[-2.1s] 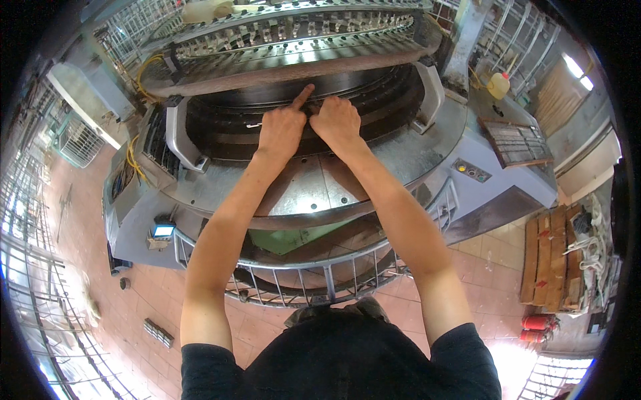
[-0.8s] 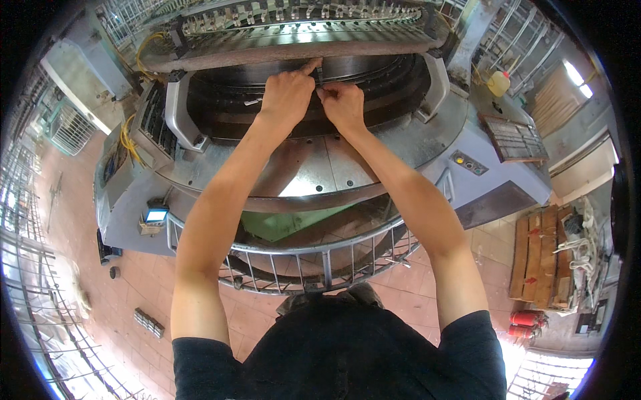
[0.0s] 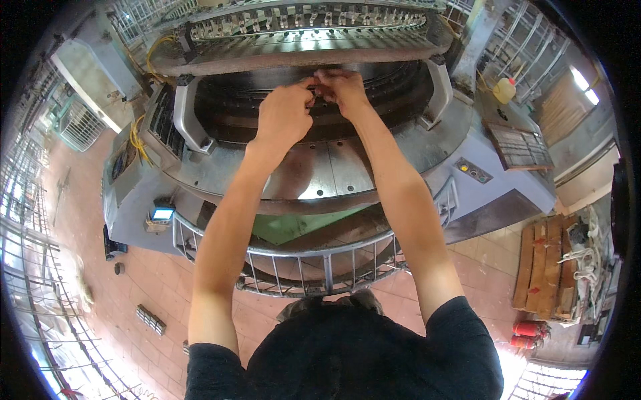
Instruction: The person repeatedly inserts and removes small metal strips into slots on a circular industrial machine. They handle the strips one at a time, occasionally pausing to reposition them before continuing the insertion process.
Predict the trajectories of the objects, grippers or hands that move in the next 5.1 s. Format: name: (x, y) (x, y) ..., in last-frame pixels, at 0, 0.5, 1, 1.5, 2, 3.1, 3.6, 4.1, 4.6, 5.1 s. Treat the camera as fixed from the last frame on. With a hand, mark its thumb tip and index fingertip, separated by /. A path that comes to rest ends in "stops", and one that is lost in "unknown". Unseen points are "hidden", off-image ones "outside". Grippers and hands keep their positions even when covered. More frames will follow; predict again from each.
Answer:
bunch of thin metal strips: (280, 104) (301, 105) (315, 94) hidden hidden hidden hidden hidden hidden hidden
thin metal strip: hidden hidden (330, 107) (331, 84) (331, 83) (333, 87) (331, 90) (329, 93) (332, 99) (332, 109)
left hand: (301, 107)/(303, 100) (299, 95)/(298, 91) (320, 97)/(318, 94) (311, 106)/(315, 102) (308, 114)/(315, 105) (311, 110)/(316, 106) (310, 107)/(315, 104) (309, 105)/(316, 97) stops
right hand: (318, 72)/(318, 75) (313, 83)/(310, 87) (329, 106)/(328, 112) (334, 97)/(335, 97) (335, 97)/(337, 95) (336, 96)/(338, 96) (334, 97)/(336, 95) (333, 102)/(336, 106) (338, 114)/(335, 110) (339, 117)/(337, 114)

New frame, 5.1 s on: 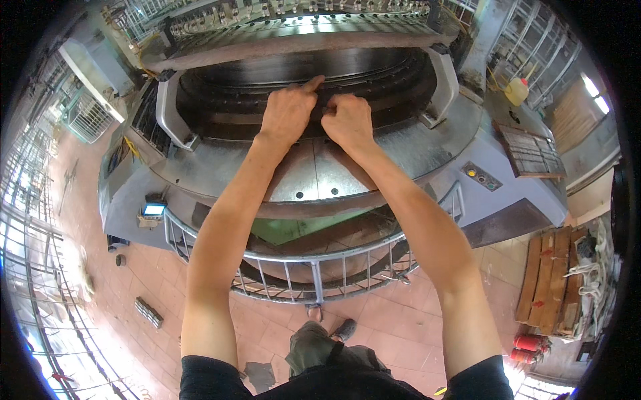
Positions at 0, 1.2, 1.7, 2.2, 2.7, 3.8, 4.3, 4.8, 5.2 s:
bunch of thin metal strips: hidden (314, 102) (301, 95) (251, 112) hidden (301, 95) hidden hidden hidden
thin metal strip: (324, 104) (324, 94) (323, 90) (323, 85) (320, 82) (321, 90) (324, 75) stops
left hand: (298, 104)/(310, 93) (317, 83)/(321, 75) (307, 82)/(311, 71) (293, 102)/(298, 101) (293, 99)/(302, 92) (304, 81)/(303, 73) (297, 103)/(310, 92) stops
right hand: (331, 112)/(330, 109) (323, 104)/(326, 103) (324, 100)/(327, 98) (325, 97)/(327, 94) (324, 102)/(325, 100) (318, 92)/(317, 97) (325, 88)/(326, 87) stops

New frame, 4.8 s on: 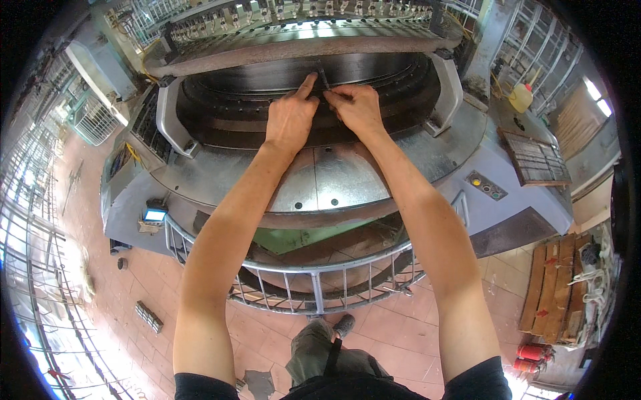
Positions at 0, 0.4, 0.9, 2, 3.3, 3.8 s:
left hand: (299, 113)/(309, 105) (299, 112)/(311, 102) (300, 111)/(311, 104) (302, 112)/(310, 107) (299, 103)/(314, 84) (300, 87)/(303, 84)
right hand: (327, 93)/(329, 95) (326, 94)/(328, 93) (327, 94)/(329, 94) (328, 95)/(331, 94) (329, 111)/(328, 108) (322, 79)/(323, 75)

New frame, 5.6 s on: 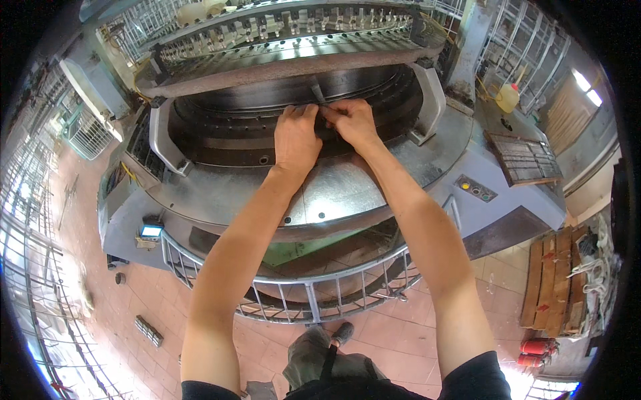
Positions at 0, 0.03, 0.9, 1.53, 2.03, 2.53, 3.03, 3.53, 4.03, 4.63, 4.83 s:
bunch of thin metal strips: (319, 97) (320, 97) (320, 97) (320, 97) (320, 97) (320, 98) (320, 98) (320, 100) (319, 103) (317, 116) (321, 116)
left hand: (309, 125)/(312, 112) (308, 127)/(313, 113) (308, 130)/(313, 120) (309, 130)/(315, 118) (310, 128)/(314, 117) (310, 132)/(315, 119) (311, 129)/(315, 118) (310, 128)/(314, 120) (302, 126)/(306, 119) (292, 127)/(300, 116) (292, 128)/(301, 116)
right hand: (323, 110)/(324, 113) (323, 110)/(324, 113) (322, 111)/(324, 110) (322, 112)/(325, 110) (323, 111)/(325, 110) (324, 110)/(326, 110) (325, 112)/(325, 110) (324, 111)/(326, 110) (322, 112)/(325, 114) (318, 124)/(325, 129) (322, 127)/(328, 128)

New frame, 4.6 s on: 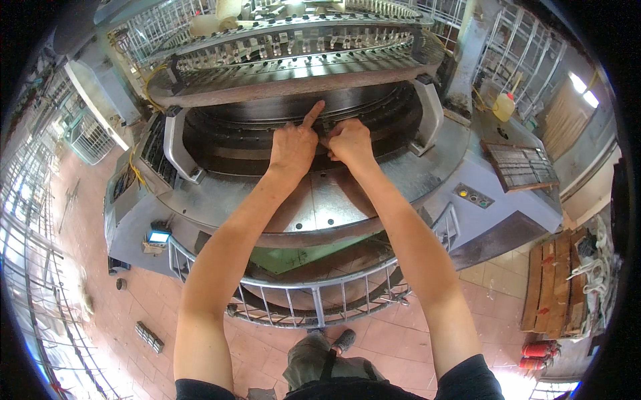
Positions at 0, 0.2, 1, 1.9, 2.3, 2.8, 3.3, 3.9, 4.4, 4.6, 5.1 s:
bunch of thin metal strips: (324, 128) (327, 129) (327, 127) (320, 101) hidden hidden hidden hidden hidden hidden hidden
left hand: (300, 139)/(307, 129) (300, 140)/(309, 128) (302, 138)/(322, 106) (304, 129)/(307, 130) (303, 130)/(304, 130) (301, 132)/(302, 131) (293, 131)/(288, 113) (421, 150)/(417, 129) (492, 160)/(495, 148) (500, 160)/(503, 151) (512, 162)/(511, 150)
right hand: (324, 136)/(330, 141) (328, 139)/(333, 139) (330, 138)/(332, 134) (316, 100)/(332, 110) (317, 94)/(314, 98) (321, 89)/(316, 89) (340, 109)/(338, 106) (474, 193)/(468, 189) (546, 188)/(542, 188) (543, 179)/(540, 181) (534, 176)/(534, 179)

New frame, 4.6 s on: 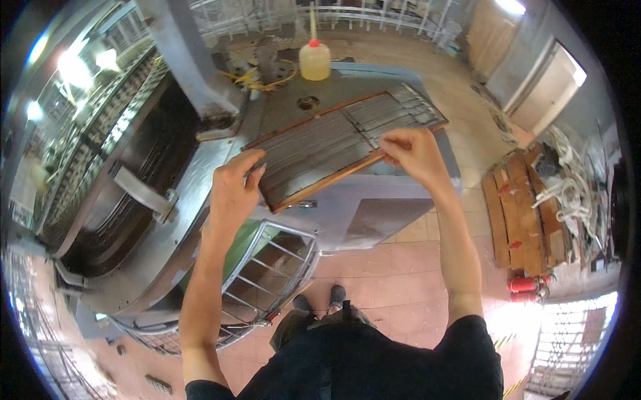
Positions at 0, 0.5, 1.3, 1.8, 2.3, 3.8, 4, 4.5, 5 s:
bunch of thin metal strips: hidden hidden hidden hidden (335, 127) (320, 128) (321, 130) (319, 132) (326, 132)
small stack of metal strips: hidden hidden hidden hidden hidden (343, 128) (344, 128) (347, 136) (340, 114)
left hand: (261, 168)/(264, 152) (333, 135)/(336, 116) (333, 137)/(336, 118) (334, 135)/(337, 117) (338, 121)/(336, 121) (322, 131)/(323, 123) (322, 131)/(323, 123) (324, 132)/(322, 123) (331, 129)/(329, 119)
right hand: (382, 145)/(381, 148) (375, 141)/(376, 145) (358, 151)/(366, 150) (358, 150)/(363, 147) (357, 153)/(364, 150) (350, 131)/(351, 125) (349, 130)/(351, 126) (351, 130)/(351, 127) (346, 125)/(348, 119)

